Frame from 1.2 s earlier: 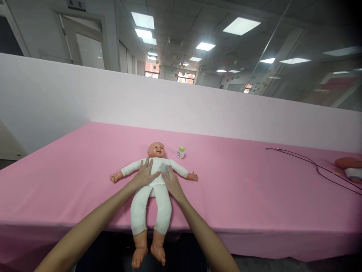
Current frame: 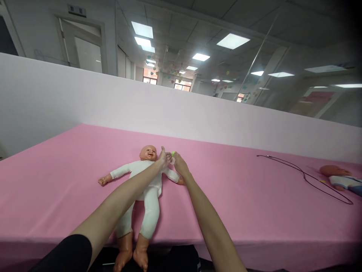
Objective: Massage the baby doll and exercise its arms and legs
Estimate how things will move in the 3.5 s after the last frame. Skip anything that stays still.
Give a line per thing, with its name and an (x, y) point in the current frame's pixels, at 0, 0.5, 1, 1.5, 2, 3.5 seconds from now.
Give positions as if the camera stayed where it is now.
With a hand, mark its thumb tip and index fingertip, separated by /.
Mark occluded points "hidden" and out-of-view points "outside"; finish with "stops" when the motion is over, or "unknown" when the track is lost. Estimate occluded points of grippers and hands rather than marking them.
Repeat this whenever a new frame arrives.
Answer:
right hand: (174, 157)/(173, 152) (151, 141)/(152, 135) (148, 137)/(152, 131) (155, 148)/(155, 149) (155, 147)/(153, 152) (150, 161)/(153, 146)

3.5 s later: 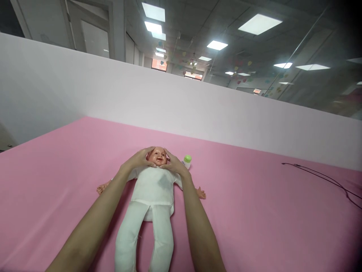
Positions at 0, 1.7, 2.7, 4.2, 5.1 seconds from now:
left hand: (157, 166)/(158, 150) (140, 174)/(141, 169) (128, 160)/(125, 162) (127, 162)/(125, 165) (126, 162)/(124, 165)
right hand: (160, 167)/(163, 148) (174, 177)/(173, 181) (192, 176)/(194, 173) (186, 173)/(186, 170) (187, 172)/(187, 171)

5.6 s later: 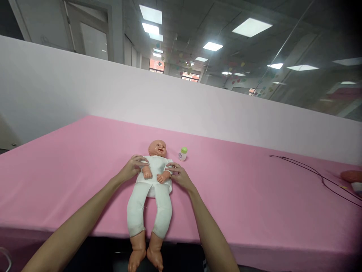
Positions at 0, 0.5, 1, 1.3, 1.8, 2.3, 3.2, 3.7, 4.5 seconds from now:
left hand: (142, 168)/(150, 166) (135, 154)/(132, 154) (142, 164)/(146, 160) (134, 153)/(131, 156) (143, 166)/(148, 163) (138, 156)/(136, 154) (139, 156)/(137, 154) (142, 160)/(142, 156) (120, 153)/(116, 151)
right hand: (167, 175)/(165, 170) (182, 162)/(184, 159) (169, 172)/(169, 164) (184, 161)/(184, 159) (168, 175)/(166, 168) (181, 162)/(181, 159) (179, 163)/(180, 159) (175, 166)/(176, 161) (192, 163)/(196, 164)

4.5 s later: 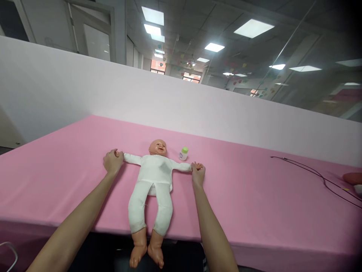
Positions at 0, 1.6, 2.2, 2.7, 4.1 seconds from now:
right hand: (192, 163)/(196, 164) (171, 150)/(173, 140) (148, 162)/(156, 144) (177, 160)/(174, 158) (162, 166)/(162, 158)

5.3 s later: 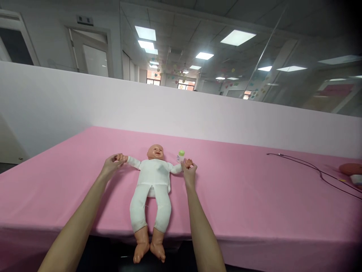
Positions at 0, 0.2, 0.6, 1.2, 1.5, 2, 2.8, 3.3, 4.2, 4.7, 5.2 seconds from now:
left hand: (127, 161)/(124, 157) (134, 157)/(132, 158) (144, 154)/(141, 156) (137, 171)/(137, 170) (139, 162)/(140, 160) (142, 157)/(140, 162) (142, 160)/(141, 159) (142, 160)/(141, 156) (143, 157)/(140, 165) (140, 166)/(141, 163) (142, 162)/(142, 159)
right hand: (182, 162)/(188, 162) (175, 164)/(178, 163) (172, 160)/(173, 164) (176, 173)/(174, 172) (173, 170)/(172, 166) (172, 164)/(172, 164) (171, 166)/(171, 163) (172, 166)/(171, 163) (171, 163)/(173, 169) (174, 171)/(172, 168) (172, 167)/(171, 160)

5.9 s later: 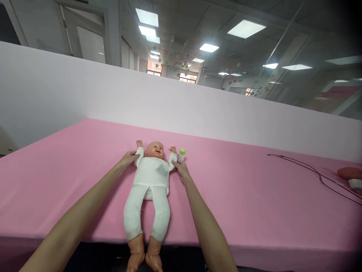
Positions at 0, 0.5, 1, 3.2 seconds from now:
left hand: (142, 156)/(141, 157) (132, 173)/(133, 171) (119, 155)/(114, 152) (150, 158)/(164, 157)
right hand: (172, 161)/(171, 160) (175, 176)/(172, 174) (189, 162)/(189, 161) (135, 167)/(140, 151)

